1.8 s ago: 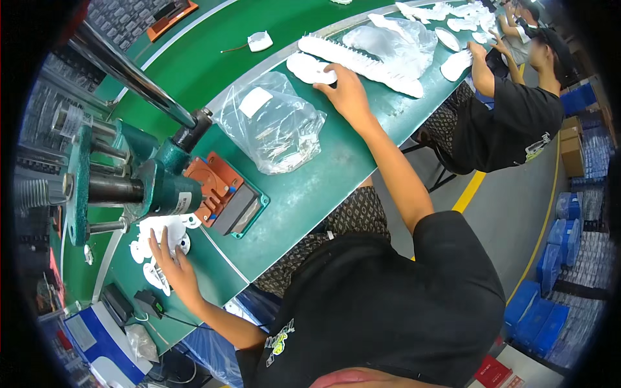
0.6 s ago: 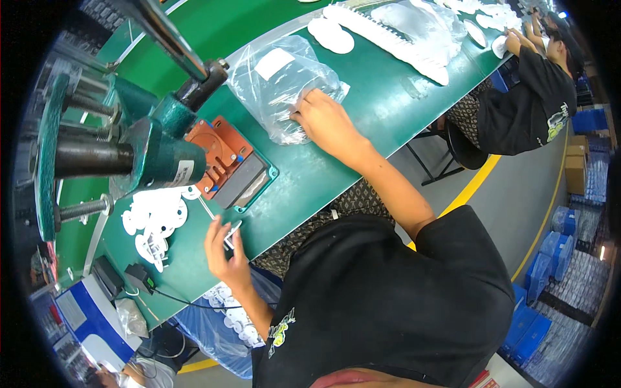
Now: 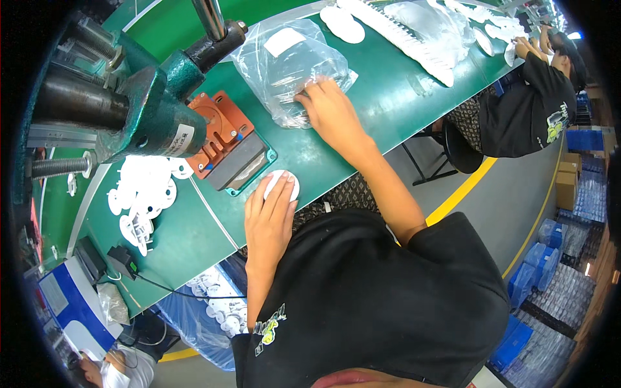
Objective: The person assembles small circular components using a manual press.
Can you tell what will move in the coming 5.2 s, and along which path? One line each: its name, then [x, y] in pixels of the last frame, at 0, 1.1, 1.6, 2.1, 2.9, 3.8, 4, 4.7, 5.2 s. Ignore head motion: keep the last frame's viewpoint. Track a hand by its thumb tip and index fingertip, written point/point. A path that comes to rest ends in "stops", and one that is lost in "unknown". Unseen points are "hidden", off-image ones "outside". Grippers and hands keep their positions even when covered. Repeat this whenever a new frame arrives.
press lever with red knob: [207, 15] hidden hidden hidden hidden outside hidden hidden hidden
white plastic disc: [282, 185] [279, 177] [279, 177] [240, 178] hidden hidden hidden [256, 185] [349, 38]
left hand: [293, 206]/[286, 181] [293, 195]/[278, 177] [290, 199]/[276, 175] [251, 200]/[243, 186] [211, 152]/[185, 140] [210, 136]/[190, 115] [188, 152]/[166, 139] [241, 205]/[241, 178] [257, 206]/[260, 198]
right hand: [299, 100]/[305, 92] [291, 186]/[286, 183] [289, 191]/[283, 185] [328, 159]/[325, 146] unknown

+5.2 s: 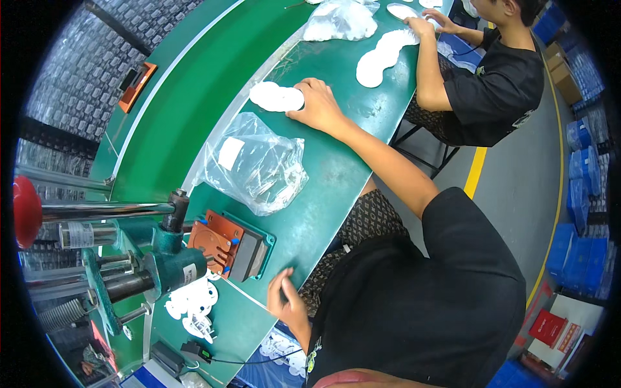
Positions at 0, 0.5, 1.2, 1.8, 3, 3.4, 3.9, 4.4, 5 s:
white plastic disc: hidden hidden [292, 268] [291, 262] [290, 269] [291, 268] [286, 274] [275, 279] [215, 234]
small metal pin: hidden hidden hidden [297, 190] [287, 249] [292, 255] [287, 272] hidden hidden
left hand: [283, 279]/[284, 272] [223, 282]/[206, 274] [280, 269]/[272, 268] [312, 258]/[275, 255] [307, 268]/[284, 254] [307, 267]/[284, 253] [304, 277]/[269, 262] [284, 288]/[276, 278] [243, 245]/[209, 237]
right hand: [290, 115]/[297, 88] [305, 140]/[312, 131] [271, 190]/[265, 186] [297, 187]/[309, 199] [299, 250]/[298, 245] [298, 251]/[296, 248] [295, 273]/[281, 257] [306, 238]/[302, 233] [278, 237]/[261, 216]

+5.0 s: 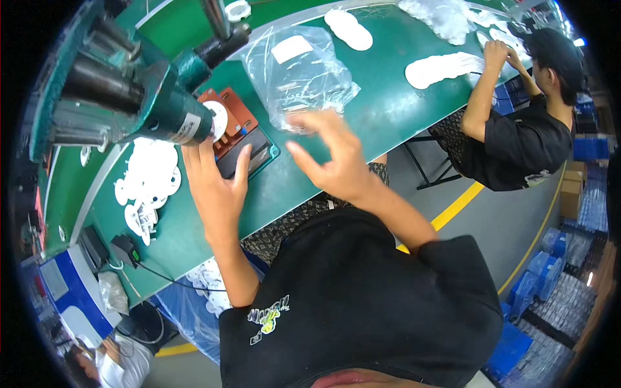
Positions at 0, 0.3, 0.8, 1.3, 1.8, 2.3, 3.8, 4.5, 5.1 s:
press lever with red knob: [215, 15] hidden [202, 136] [296, 140] outside stops
white plastic disc: [214, 119] [198, 117] [202, 122] [207, 126] [234, 194] [369, 47] [360, 41] stops
white plastic disc: hidden hidden hidden hidden hidden hidden [155, 194] [253, 201] [271, 196]
left hand: [238, 145]/[208, 118] [223, 132]/[192, 114] [210, 140]/[186, 119] [216, 141]/[195, 117] [237, 208]/[226, 188] [165, 188]/[148, 168] [159, 182]/[149, 170] [248, 210]/[238, 205] [267, 216]/[266, 200]

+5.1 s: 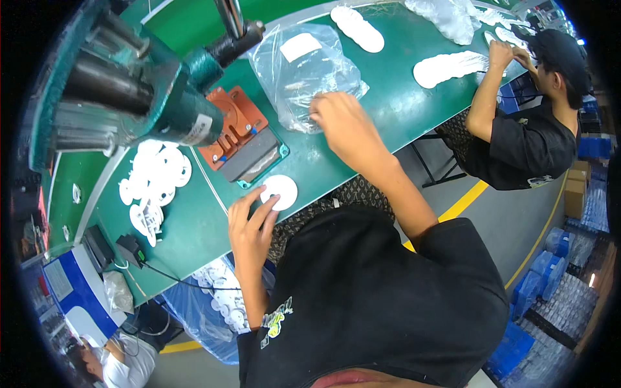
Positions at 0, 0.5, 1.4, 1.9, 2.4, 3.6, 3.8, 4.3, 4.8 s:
press lever with red knob: [228, 15] [228, 15] [228, 15] [228, 15] outside [237, 10] stops
white plastic disc: [279, 192] [290, 172] [289, 175] [221, 127] [202, 108] [303, 172] [370, 104] [368, 44] [370, 39]
left hand: [274, 213]/[274, 196] [301, 192]/[292, 173] [294, 196]/[285, 178] [234, 140]/[213, 121] [221, 118]/[197, 104] [281, 193]/[278, 173] [287, 197]/[289, 189] [269, 217]/[270, 218] [264, 221]/[268, 224]
right hand: [318, 121]/[314, 110] [307, 179]/[302, 174] [304, 201]/[298, 181] [288, 149]/[288, 120] unknown

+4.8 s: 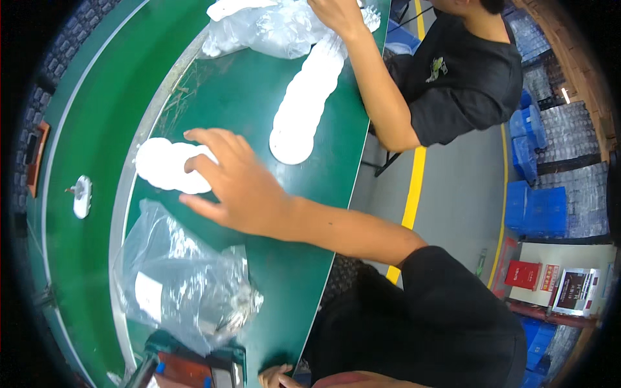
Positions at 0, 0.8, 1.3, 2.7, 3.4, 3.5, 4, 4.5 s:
white plastic disc: [197, 170] [211, 163] stops
white plastic disc: hidden [186, 384] [178, 380] [267, 349] [259, 346] [257, 345] [191, 368] [177, 372]
left hand: [277, 373]/[283, 368] [202, 376]/[180, 381] [179, 382]/[162, 382] [286, 347]/[255, 347] [272, 353]/[248, 347] [274, 352]/[250, 346] [216, 371]/[194, 379] [204, 362]/[167, 371]
right hand: [192, 199]/[196, 174] [216, 280]/[206, 271] [210, 285]/[205, 275] [274, 352]/[267, 350] [272, 364]/[263, 361] [278, 367]/[265, 365] [277, 332]/[264, 331] unknown

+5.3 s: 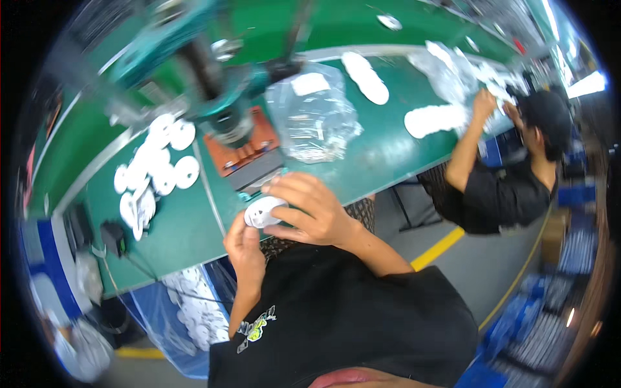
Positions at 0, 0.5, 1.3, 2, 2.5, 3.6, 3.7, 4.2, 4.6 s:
press lever with red knob: [299, 24] [299, 24] [299, 24] hidden hidden hidden [381, 87] [321, 14] [321, 14]
white plastic disc: [265, 211] [376, 123] [378, 97] stops
white plastic disc: [186, 172] [186, 172] [233, 218] [247, 220] [256, 221] [231, 140] [245, 137] [253, 197] [283, 198]
left hand: [256, 230]/[255, 209] [235, 212]/[234, 196] [225, 205]/[220, 201] [261, 226]/[237, 201] [267, 233]/[252, 202] [248, 161]/[227, 142] [256, 156]/[238, 139] [260, 205]/[253, 189] [264, 203]/[274, 196]
right hand: [274, 228]/[279, 206] [358, 137]/[379, 119] [315, 151]/[318, 145] [280, 204]/[279, 195] [275, 212]/[274, 205] unknown

